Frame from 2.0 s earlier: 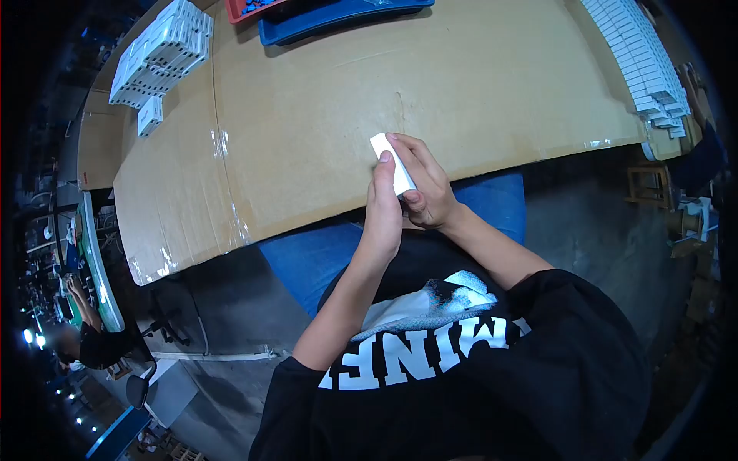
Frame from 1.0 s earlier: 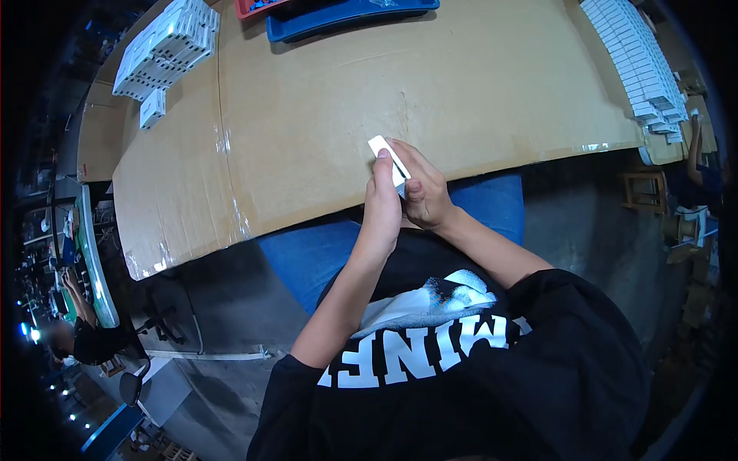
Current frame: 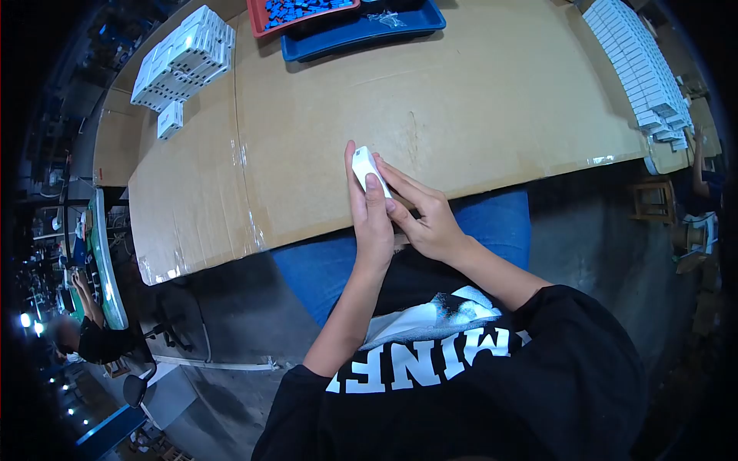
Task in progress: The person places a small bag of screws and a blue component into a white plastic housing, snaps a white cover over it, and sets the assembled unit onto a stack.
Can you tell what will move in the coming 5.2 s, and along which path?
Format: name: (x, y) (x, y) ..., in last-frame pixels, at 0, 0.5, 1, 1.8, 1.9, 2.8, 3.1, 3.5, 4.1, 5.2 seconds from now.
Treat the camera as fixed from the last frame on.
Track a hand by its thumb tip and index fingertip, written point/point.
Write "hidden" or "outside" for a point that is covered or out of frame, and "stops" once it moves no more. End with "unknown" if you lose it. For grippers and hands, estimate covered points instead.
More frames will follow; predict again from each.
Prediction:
small white box: (370, 173) (377, 183) (374, 178) (366, 198) (368, 198) (390, 186) (406, 199) (406, 198) (376, 176) (377, 177)
left hand: (363, 173)/(350, 147) (375, 182)/(360, 148) (389, 198)/(346, 143) (364, 214)/(350, 163) (362, 217)/(352, 164) (358, 176)/(384, 153) (373, 174)/(410, 164) (375, 175)/(412, 165) (356, 173)/(365, 153) (371, 171)/(391, 178)
right hand: (385, 204)/(380, 165) (395, 205)/(388, 167) (396, 170)/(378, 162) (377, 211)/(370, 174) (378, 213)/(372, 175) (401, 231)/(396, 158) (402, 233)/(395, 166) (407, 234)/(401, 170) (402, 196)/(387, 159) (396, 203)/(391, 174)

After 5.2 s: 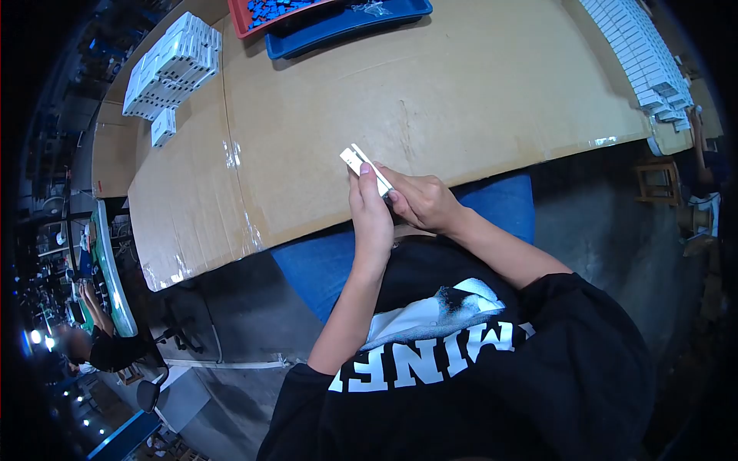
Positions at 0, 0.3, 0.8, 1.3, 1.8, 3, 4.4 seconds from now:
small white box: (367, 169) (365, 171) (365, 171) (364, 162) (362, 169) (355, 187) (359, 172)
left hand: (360, 164)/(382, 170) (357, 166)/(379, 169) (377, 179)/(334, 138) (348, 165)/(346, 135) (348, 183)/(349, 137) (373, 209)/(333, 153) (367, 206)/(325, 142)
right hand: (388, 195)/(381, 166) (385, 197)/(378, 168) (395, 153)/(375, 150) (376, 195)/(370, 151) (375, 204)/(373, 162) (364, 186)/(357, 161) (385, 168)/(365, 162)

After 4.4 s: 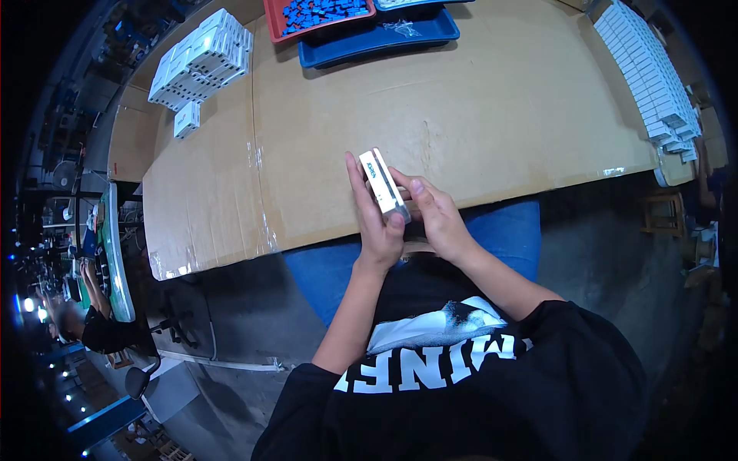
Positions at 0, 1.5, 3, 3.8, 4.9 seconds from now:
small white box: (384, 186) (383, 178) (400, 183) (388, 178) (388, 196)
left hand: (392, 217)/(354, 154) (371, 173)/(368, 151) (408, 198)/(375, 150) (382, 184)/(376, 148) (409, 211)/(364, 159)
right hand: (409, 184)/(389, 177) (415, 195)/(403, 161) (421, 175)/(408, 171) (400, 209)/(401, 174) (393, 200)/(389, 173)

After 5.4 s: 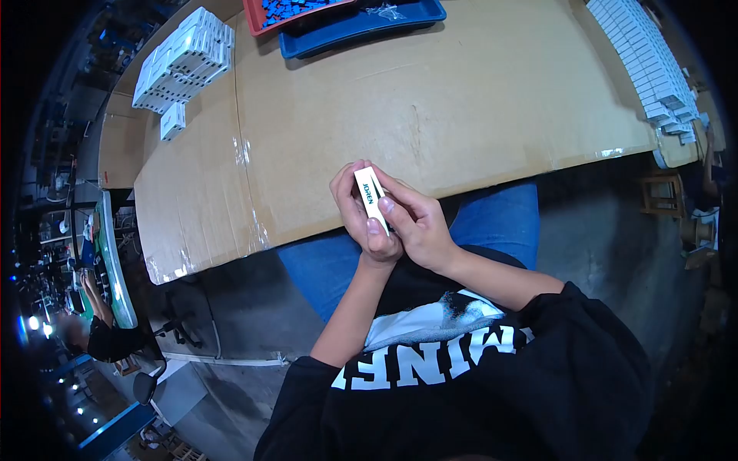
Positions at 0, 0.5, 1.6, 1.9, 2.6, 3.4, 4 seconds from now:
small white box: (372, 199) (371, 177) (401, 170) (372, 172) (373, 173) (387, 161) (373, 173)
left hand: (374, 218)/(355, 164) (396, 211)/(337, 148) (394, 178)/(402, 156) (356, 169)/(377, 159) (365, 166)/(389, 175) (407, 194)/(358, 131) (353, 173)/(342, 141)
right hand: (379, 205)/(372, 169) (397, 175)/(378, 158) (422, 150)/(393, 142) (397, 201)/(382, 162) (394, 197)/(389, 171) (413, 154)/(398, 157) (381, 198)/(376, 161)

